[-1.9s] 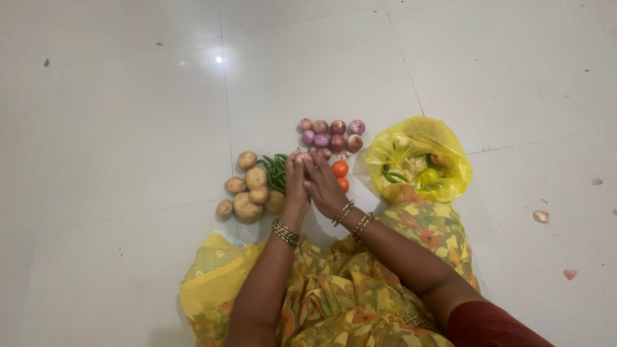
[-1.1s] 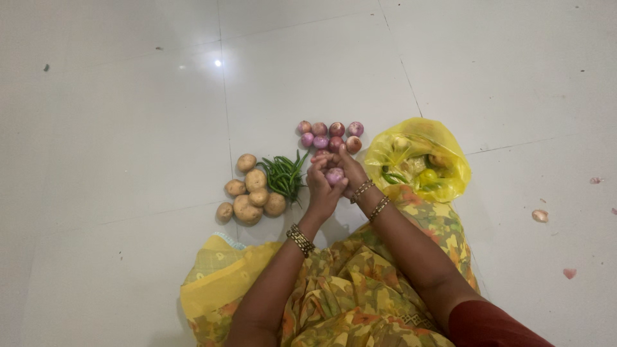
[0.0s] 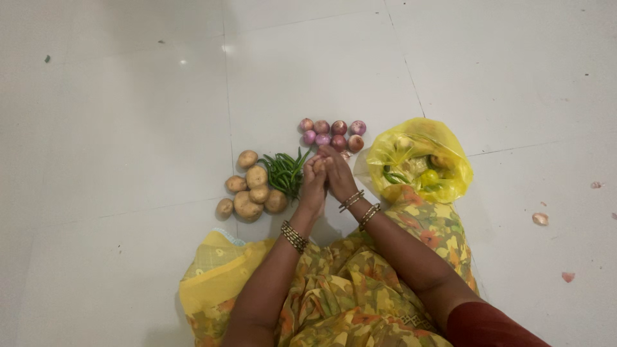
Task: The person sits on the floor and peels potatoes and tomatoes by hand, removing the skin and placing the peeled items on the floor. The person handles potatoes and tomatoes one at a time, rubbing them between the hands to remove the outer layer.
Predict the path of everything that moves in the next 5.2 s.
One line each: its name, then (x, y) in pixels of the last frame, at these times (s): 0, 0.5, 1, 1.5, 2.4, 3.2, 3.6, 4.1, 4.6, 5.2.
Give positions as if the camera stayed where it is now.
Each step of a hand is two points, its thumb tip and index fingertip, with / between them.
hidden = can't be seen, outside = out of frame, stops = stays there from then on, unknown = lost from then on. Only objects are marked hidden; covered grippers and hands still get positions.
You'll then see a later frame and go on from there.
small red onion: (320, 165) (306, 161) (327, 169) (311, 164) (296, 158) (317, 165) (312, 166) (326, 170) (313, 166) (308, 164)
left hand: (322, 164)/(320, 156) (308, 157)/(307, 153) (328, 168)/(326, 160) (315, 160)/(314, 157) (297, 158)/(296, 150) (318, 164)/(318, 159) (313, 161)/(317, 159) (328, 168)/(325, 160) (313, 163)/(317, 159) (307, 160)/(312, 157)
right hand: (327, 158)/(321, 146) (314, 173)/(316, 149) (337, 150)/(333, 133) (313, 170)/(319, 145) (305, 184)/(308, 154) (317, 166)/(320, 144) (313, 173)/(315, 150) (324, 154)/(326, 132) (313, 166)/(315, 142) (312, 165)/(314, 142)

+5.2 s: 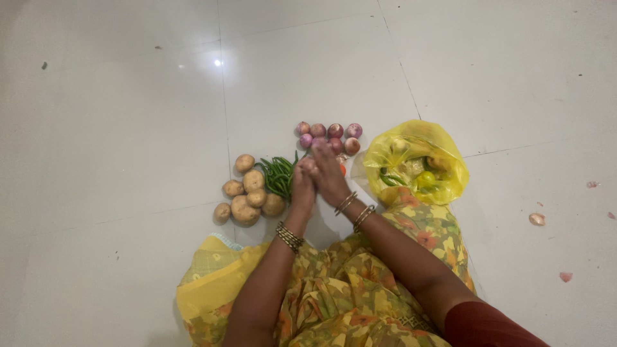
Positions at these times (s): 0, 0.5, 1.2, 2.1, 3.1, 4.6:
small red onion: (308, 166) (326, 174) (296, 162) (302, 164) (305, 164) (316, 169)
left hand: (306, 163)/(311, 159) (325, 172)/(329, 167) (298, 160)/(303, 157) (303, 161)/(306, 158) (306, 162)/(306, 157) (312, 164)/(320, 159)
right hand: (311, 167)/(313, 145) (331, 153)/(330, 139) (303, 184)/(307, 157) (307, 176)/(309, 153) (309, 173)/(312, 150) (316, 167)/(318, 146)

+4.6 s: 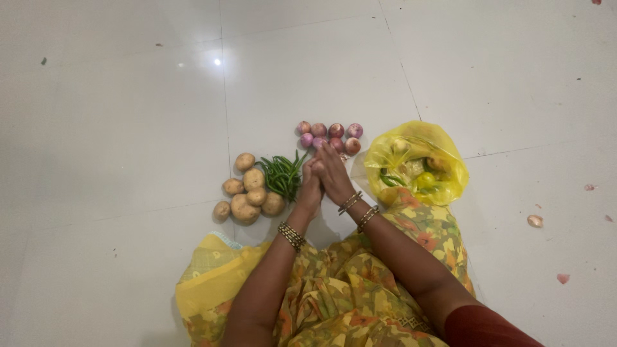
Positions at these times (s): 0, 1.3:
small red onion: (316, 168) (334, 177)
left hand: (313, 163)/(321, 158) (337, 179)/(336, 166)
right hand: (317, 166)/(319, 145) (342, 146)/(334, 140)

